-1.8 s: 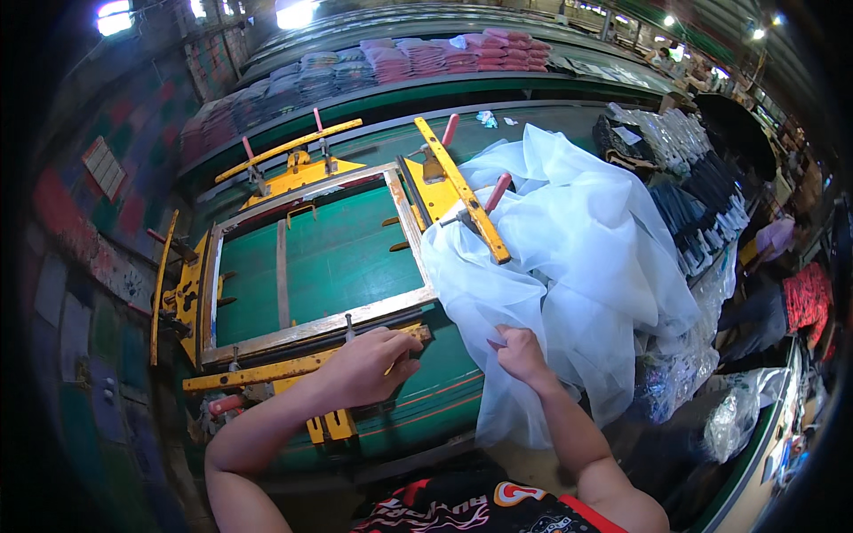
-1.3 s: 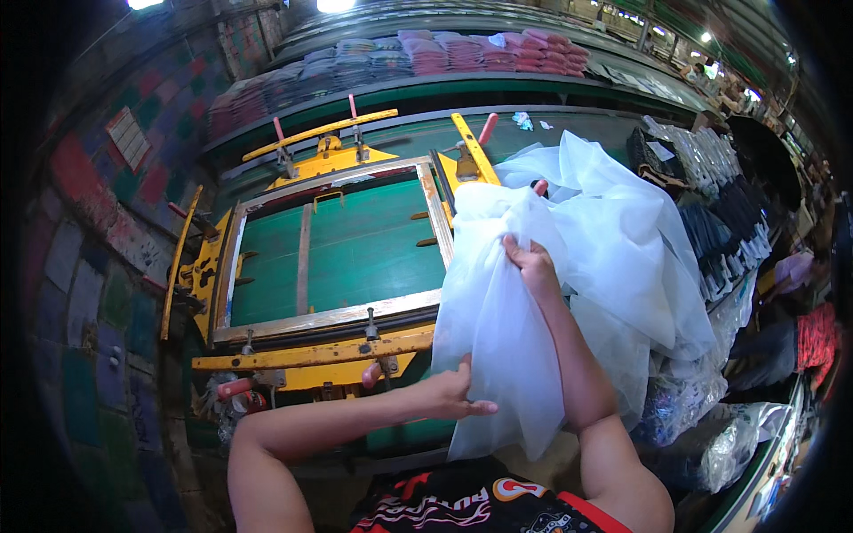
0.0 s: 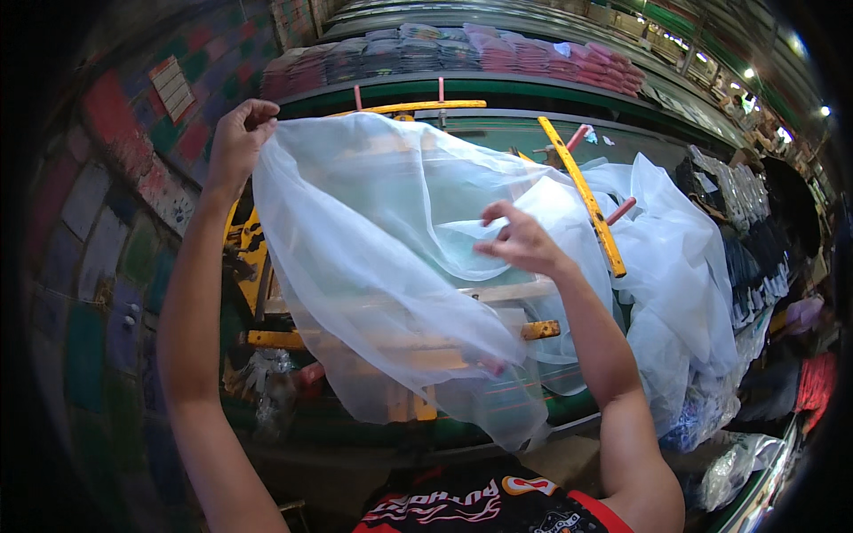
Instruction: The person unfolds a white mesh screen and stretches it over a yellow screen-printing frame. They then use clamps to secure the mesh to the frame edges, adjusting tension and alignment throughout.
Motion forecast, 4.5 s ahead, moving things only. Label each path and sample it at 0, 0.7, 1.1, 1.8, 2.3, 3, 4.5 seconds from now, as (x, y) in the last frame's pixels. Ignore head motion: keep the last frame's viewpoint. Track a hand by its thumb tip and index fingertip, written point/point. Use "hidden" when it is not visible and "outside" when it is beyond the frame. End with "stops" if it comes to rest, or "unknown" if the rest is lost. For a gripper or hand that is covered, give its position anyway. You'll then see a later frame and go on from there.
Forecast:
large white mesh sheet: (493, 260) (499, 242) (498, 214) (557, 262) (551, 300) (541, 270) (458, 224)
narrow white mesh strip: hidden (492, 397) (480, 412) (443, 423) (393, 441) (340, 433) (360, 376)
left hand: (273, 120)/(278, 112) (396, 314)/(334, 244) (489, 329)/(433, 253) (437, 341)/(442, 340) (375, 367)/(385, 365) (255, 346)/(266, 350) (210, 103)/(223, 96)
right hand: (477, 245)/(485, 222) (568, 106)/(522, 88) (604, 43)/(547, 6) (525, 178)/(537, 165) (406, 353)/(409, 349) (522, 221)/(523, 224) (496, 302)/(487, 246)

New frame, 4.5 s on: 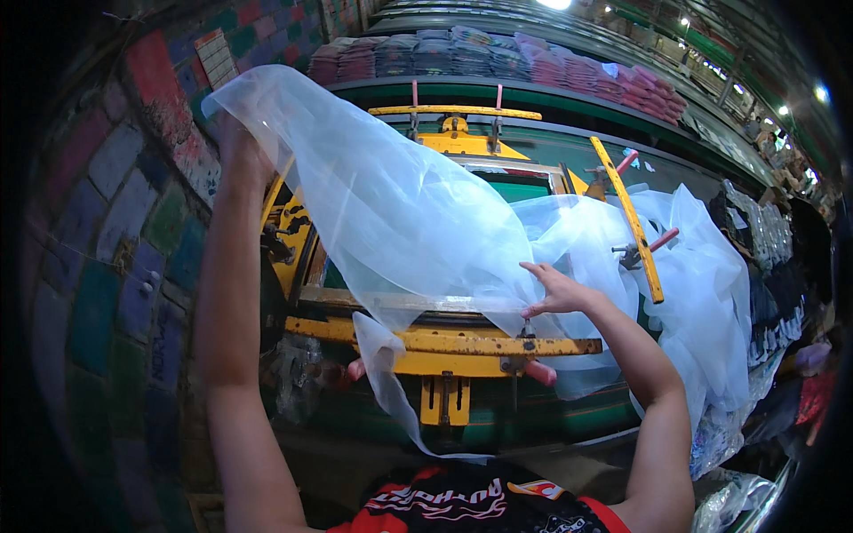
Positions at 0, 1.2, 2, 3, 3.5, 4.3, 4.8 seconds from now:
large white mesh sheet: (507, 240) (464, 219) (515, 242) (515, 231) (519, 252) (524, 244) (526, 238)
narrow white mesh strip: (384, 380) (334, 341) (380, 345) (370, 341) (369, 348) (356, 328) (293, 243)
left hand: (257, 81)/(272, 75) (159, 117)/(177, 101) (247, 159)/(273, 149) (271, 172)/(296, 156) (346, 263)/(335, 256) (365, 261)/(373, 262) (225, 169)/(254, 165)
right hand: (526, 319)/(522, 262) (565, 286)/(559, 259) (627, 310)/(625, 298) (596, 211)/(589, 189) (537, 293)/(541, 286) (481, 239)/(479, 233) (405, 297)/(378, 276)

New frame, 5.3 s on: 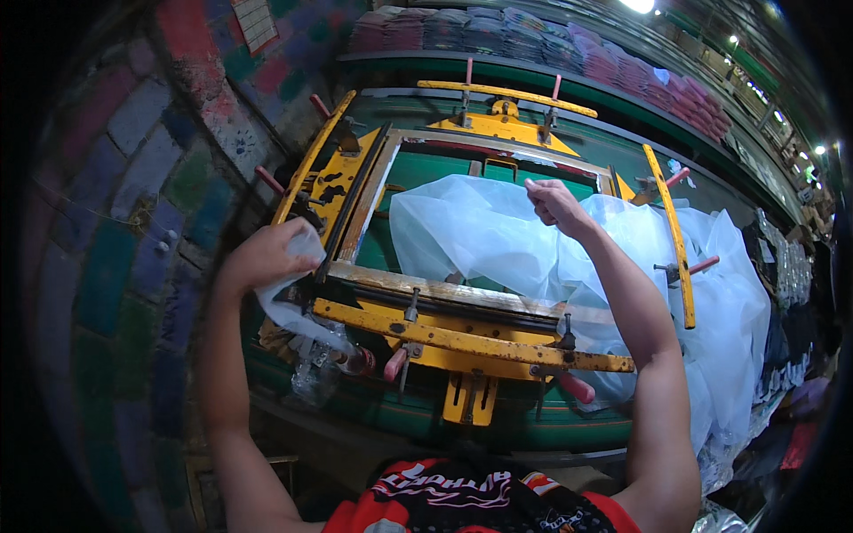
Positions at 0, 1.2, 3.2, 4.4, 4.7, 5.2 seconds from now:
large white mesh sheet: (573, 260) (581, 265) (566, 268) (581, 290) (555, 257) (562, 260)
narrow white mesh strip: (283, 304) (271, 391) (271, 366) hidden hidden hidden
left hand: (315, 259)/(309, 243) (210, 323)/(228, 324) (231, 339)/(238, 347) (405, 181)/(407, 178) (344, 60)/(359, 54) (381, 89)/(386, 96)
right hand: (527, 180)/(539, 200) (471, 267)/(499, 263) (520, 186)/(545, 200) (474, 213)/(479, 162) (525, 292)/(526, 228) (580, 278)/(578, 272)

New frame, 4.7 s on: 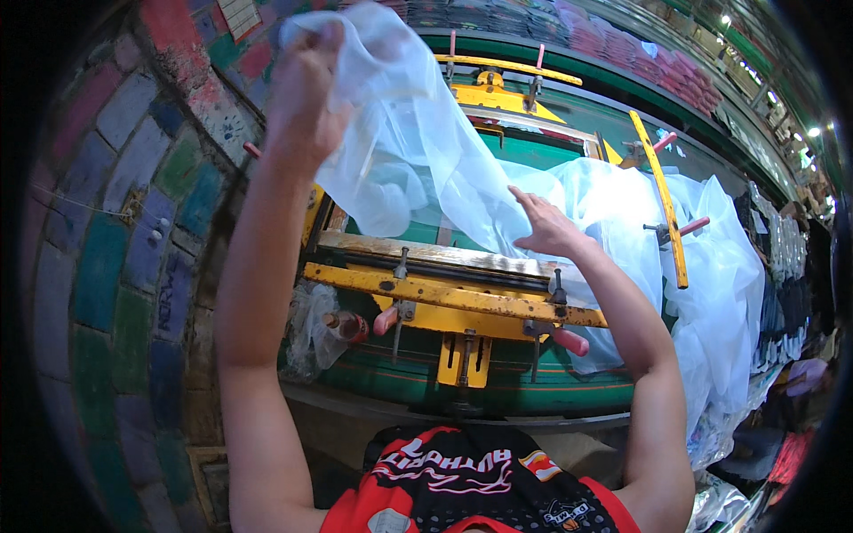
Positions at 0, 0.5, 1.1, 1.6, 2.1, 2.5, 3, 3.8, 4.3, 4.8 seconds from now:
large white mesh sheet: (540, 207) (549, 219) (574, 228) (555, 251) (541, 232) (548, 242) (544, 196) (539, 197) (553, 208) (561, 215)
left hand: (327, 26)/(341, 21) (364, 59)/(370, 66) (332, 182)/(331, 182) (306, 236)/(308, 234) (320, 213)/(312, 209) (379, 163)/(366, 159) (324, 115)/(311, 109) (340, 218)/(337, 204) (341, 240)/(335, 227) (437, 231)/(434, 218)
right hand: (514, 251)/(512, 188) (570, 240)/(568, 234) (633, 333)/(633, 330) (626, 258)/(622, 266) (569, 205)/(564, 205) (551, 248)/(554, 249) (639, 122)/(641, 123) (574, 249)/(582, 240) (602, 262)/(612, 249) (614, 264)/(616, 261)

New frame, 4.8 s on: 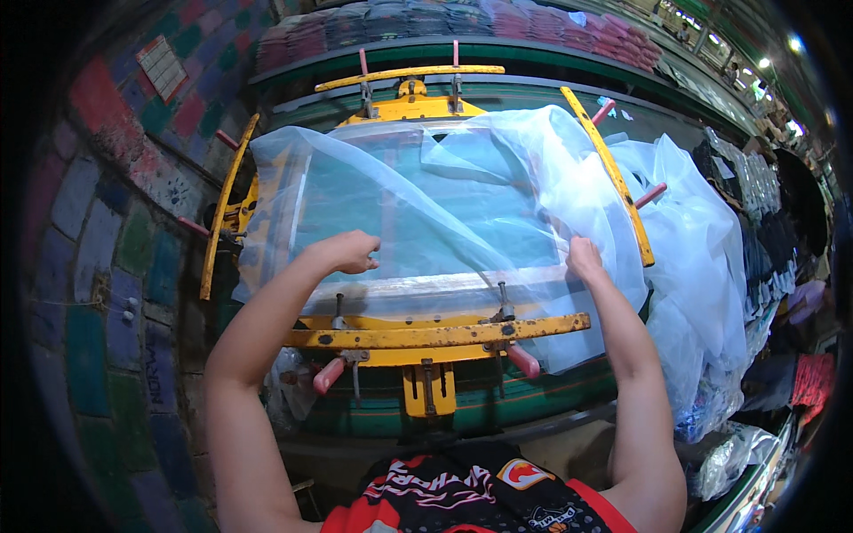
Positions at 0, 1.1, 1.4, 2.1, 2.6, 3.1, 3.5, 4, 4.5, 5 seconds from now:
large white mesh sheet: (507, 213) (481, 223) (470, 217) (464, 215) (469, 215) (441, 213) (444, 210) (471, 212) (463, 213) (469, 207)
left hand: (375, 265)/(370, 251) (299, 268)/(293, 259) (265, 290)/(254, 283) (261, 311)/(265, 302) (264, 306)/(269, 289) (260, 308)/(260, 278) (258, 311)/(254, 286) (264, 309)/(259, 285) (248, 296)/(245, 278) (237, 282)/(235, 267)
right hand: (573, 252)/(575, 247) (526, 247)/(524, 225) (495, 253)/(491, 227) (514, 253)/(513, 222) (514, 229)/(516, 200) (519, 154)/(526, 147) (490, 224)/(493, 215) (522, 275)/(535, 270) (542, 276)/(540, 266) (581, 242)/(574, 231)

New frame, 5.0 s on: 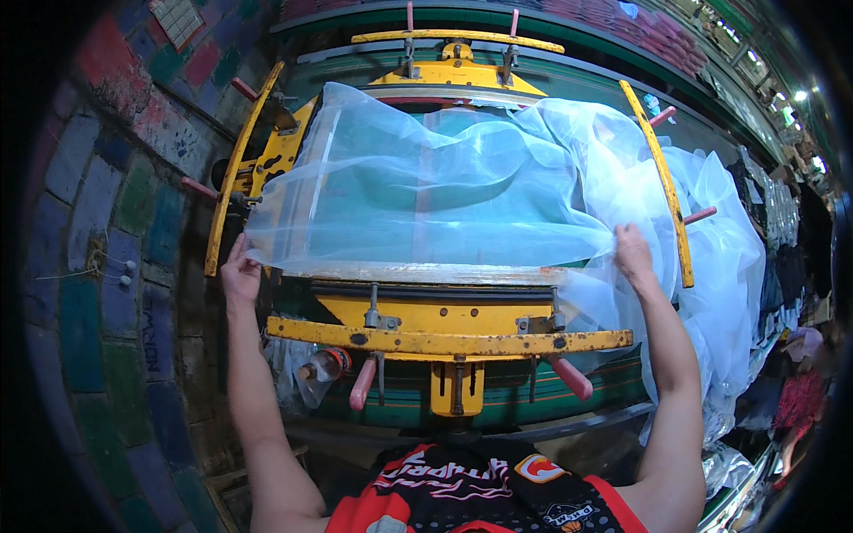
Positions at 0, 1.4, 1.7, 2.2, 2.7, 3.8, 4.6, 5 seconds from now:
large white mesh sheet: (520, 193) (488, 197) (476, 202) (467, 206) (477, 207) (527, 218) (562, 228) (564, 225)
left hand: (246, 251)/(244, 232) (288, 271)/(293, 252) (279, 272)/(284, 249) (273, 276)/(275, 258) (271, 282)/(270, 265) (257, 271)/(254, 264) (260, 267)/(258, 267) (264, 269)/(266, 267)
right hand: (621, 246)/(616, 233) (451, 159)/(468, 135) (450, 143)/(456, 147) (439, 161)/(438, 134) (488, 216)/(481, 196) (637, 284)/(628, 274) (626, 280)/(650, 265) (646, 254)/(653, 252)

